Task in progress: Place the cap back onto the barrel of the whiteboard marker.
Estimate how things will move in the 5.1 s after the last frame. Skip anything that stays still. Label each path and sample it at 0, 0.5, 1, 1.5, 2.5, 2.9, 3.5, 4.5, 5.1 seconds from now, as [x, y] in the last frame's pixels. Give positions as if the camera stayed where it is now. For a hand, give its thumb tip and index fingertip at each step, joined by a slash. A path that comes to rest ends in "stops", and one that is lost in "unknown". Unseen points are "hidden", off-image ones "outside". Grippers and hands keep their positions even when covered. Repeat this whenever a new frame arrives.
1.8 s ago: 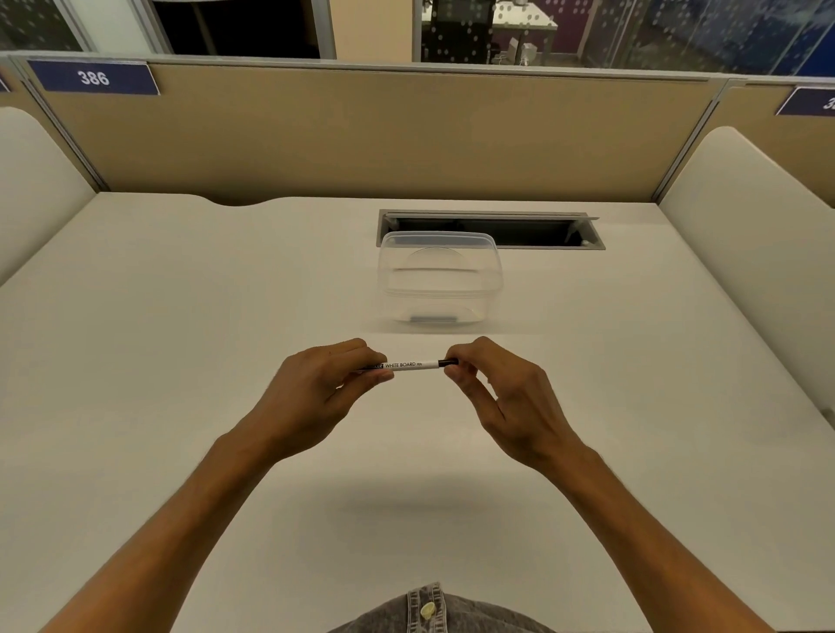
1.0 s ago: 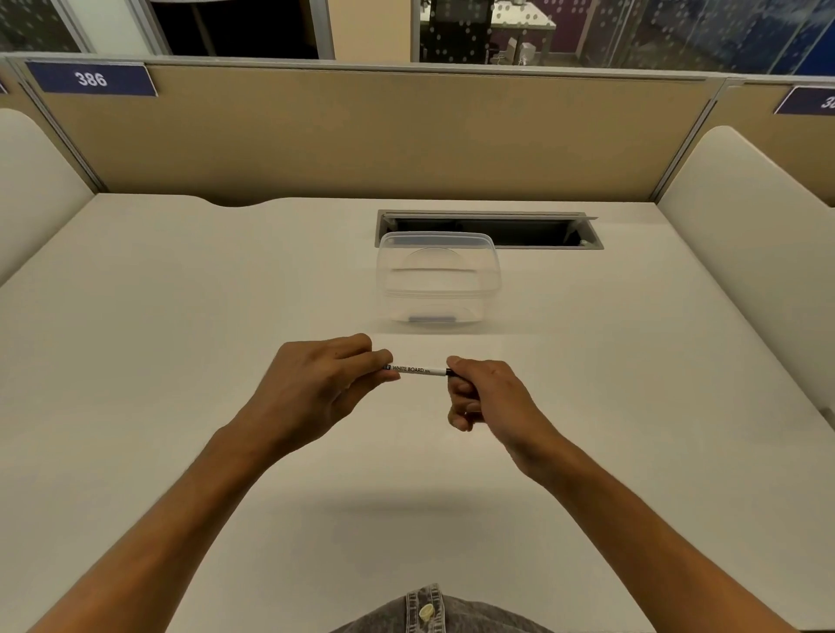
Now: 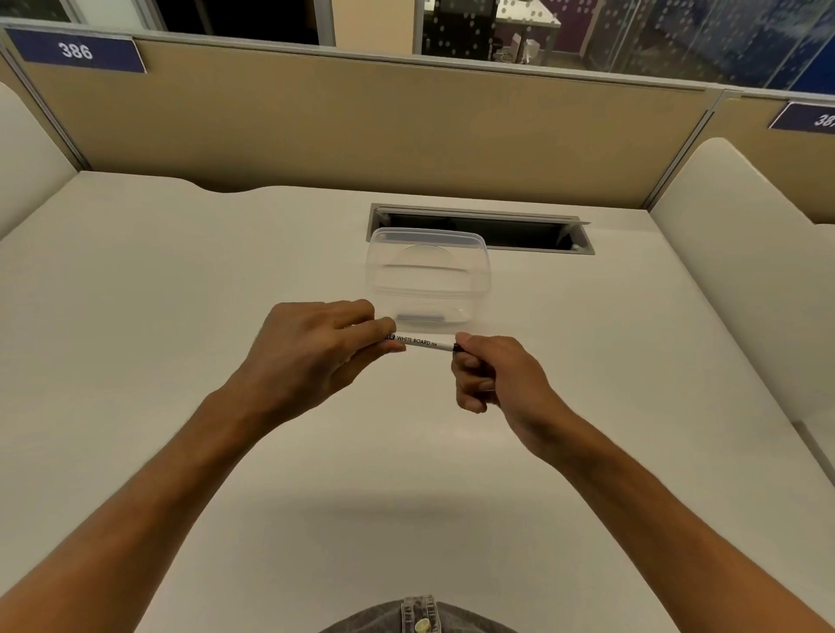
white whiteboard marker with black cap: [389, 337] [382, 337] [395, 325] [404, 309] [420, 331] [409, 326] [410, 314] [406, 321] [394, 337]
left hand: [393, 346]/[386, 337] [401, 347]/[391, 346] [413, 334]/[405, 329] [426, 322]/[417, 320] [443, 349]/[428, 343] [441, 337]/[435, 335] [436, 330]/[417, 323] [434, 335]/[426, 329] [425, 344]/[427, 363]
right hand: [460, 332]/[478, 371] [467, 341]/[462, 335] [478, 317]/[483, 356] [494, 313]/[485, 325] [505, 326]/[505, 372] [504, 331]/[501, 343] [501, 321]/[497, 341] [493, 313]/[493, 358] [485, 333]/[487, 338]

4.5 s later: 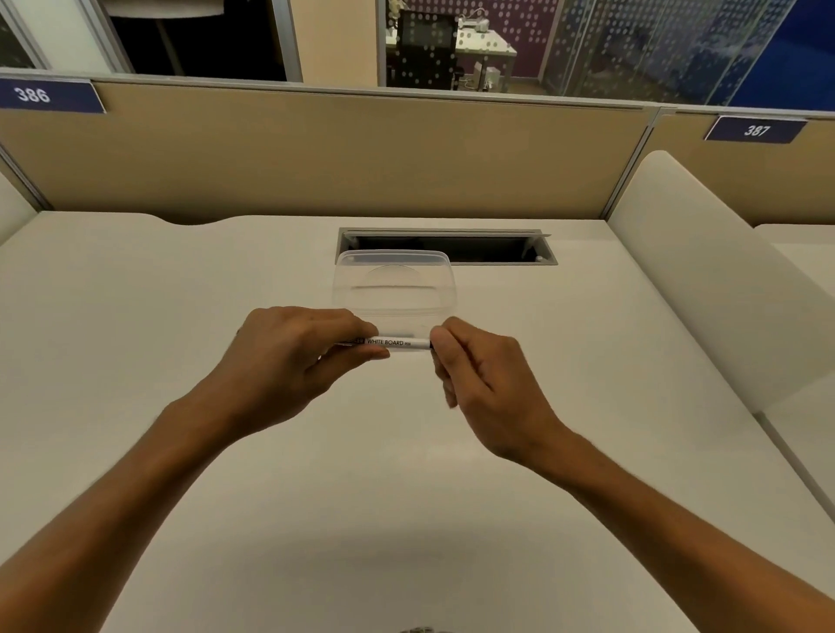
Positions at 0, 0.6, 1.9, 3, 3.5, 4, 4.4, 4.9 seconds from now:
white whiteboard marker with black cap: [356, 341] [340, 357] [340, 347] [342, 349] [341, 348] [343, 349] [354, 353] [343, 350]
left hand: [382, 353]/[378, 347] [371, 362]/[376, 380] [375, 357]/[378, 359] [382, 363]/[364, 366] [380, 362]/[357, 364] [384, 359]/[379, 365] [378, 372]/[350, 365] [386, 361]/[371, 366]
right hand: [440, 327]/[444, 371] [427, 347]/[433, 352] [423, 345]/[430, 352] [424, 346]/[431, 368] [423, 346]/[431, 366] [425, 344]/[435, 369] [428, 342]/[458, 379] [428, 344]/[435, 355]

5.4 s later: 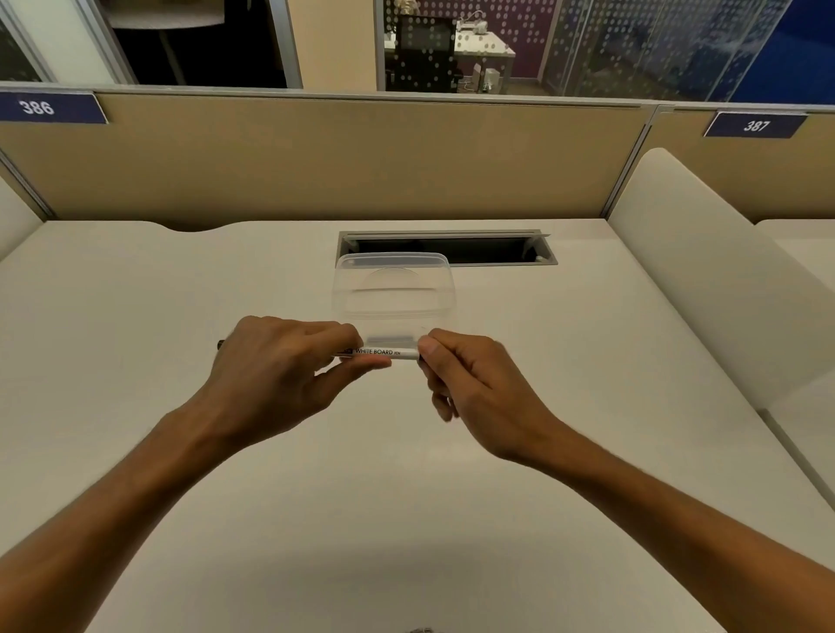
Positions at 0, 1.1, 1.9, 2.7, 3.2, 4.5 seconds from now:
left hand: [382, 368]/[351, 366] [378, 362]/[357, 364] [379, 362]/[354, 361] [381, 352]/[353, 349] [389, 351]/[372, 355] [380, 360]/[348, 350]
right hand: [426, 333]/[437, 380] [422, 346]/[429, 361] [420, 345]/[427, 362] [424, 329]/[434, 360] [430, 333]/[435, 346] [428, 331]/[440, 378]

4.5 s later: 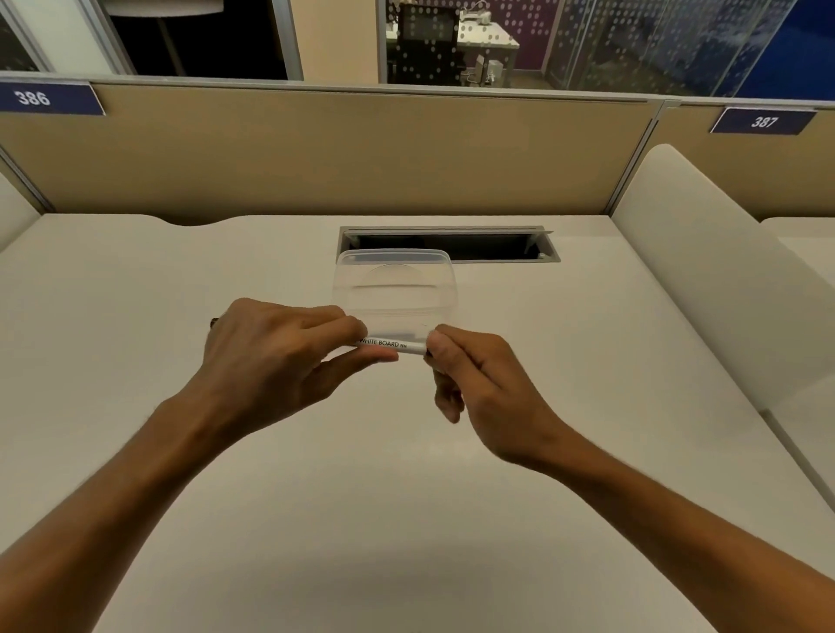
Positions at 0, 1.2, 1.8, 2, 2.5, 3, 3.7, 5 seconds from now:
white whiteboard marker with black cap: [355, 341] [311, 351] [311, 353] [322, 361] [340, 350] [345, 349] [350, 351] [407, 379]
left hand: [382, 362]/[350, 351] [354, 364]/[329, 362] [354, 367]/[337, 367] [366, 374]/[346, 376] [380, 369]/[350, 362] [379, 362]/[346, 354] [384, 366]/[350, 359] [382, 377]/[385, 383]
right hand: [431, 333]/[443, 381] [399, 347]/[410, 376] [401, 360]/[410, 361] [410, 368]/[418, 373] [424, 344]/[432, 380] [422, 342]/[437, 380] [426, 351]/[435, 374] [410, 390]/[410, 377]

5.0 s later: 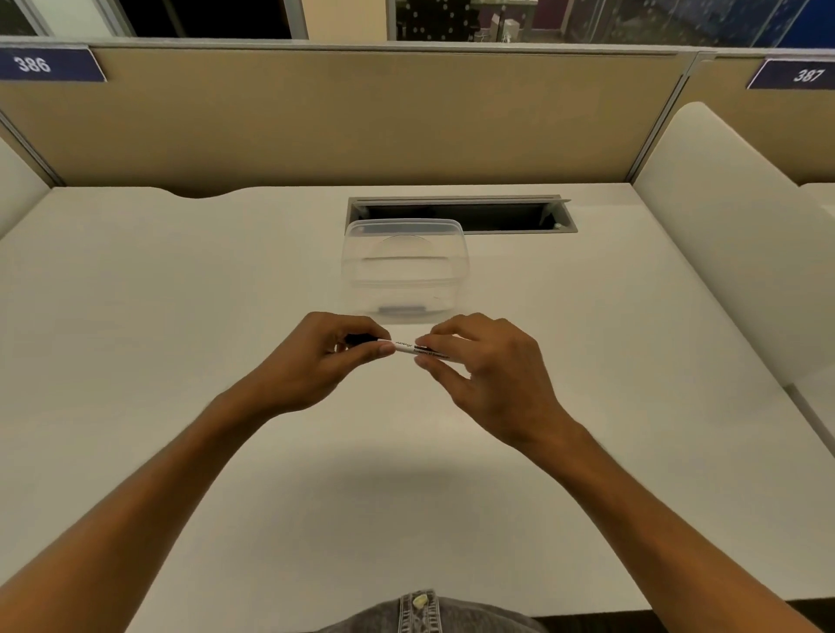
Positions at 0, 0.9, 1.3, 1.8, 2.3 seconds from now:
white whiteboard marker with black cap: [417, 348] [422, 392] [411, 391] stops
left hand: [392, 345]/[396, 352] [354, 416]/[335, 372] stops
right hand: [421, 359]/[421, 346] [420, 388]/[419, 389] [404, 378]/[412, 382] stops

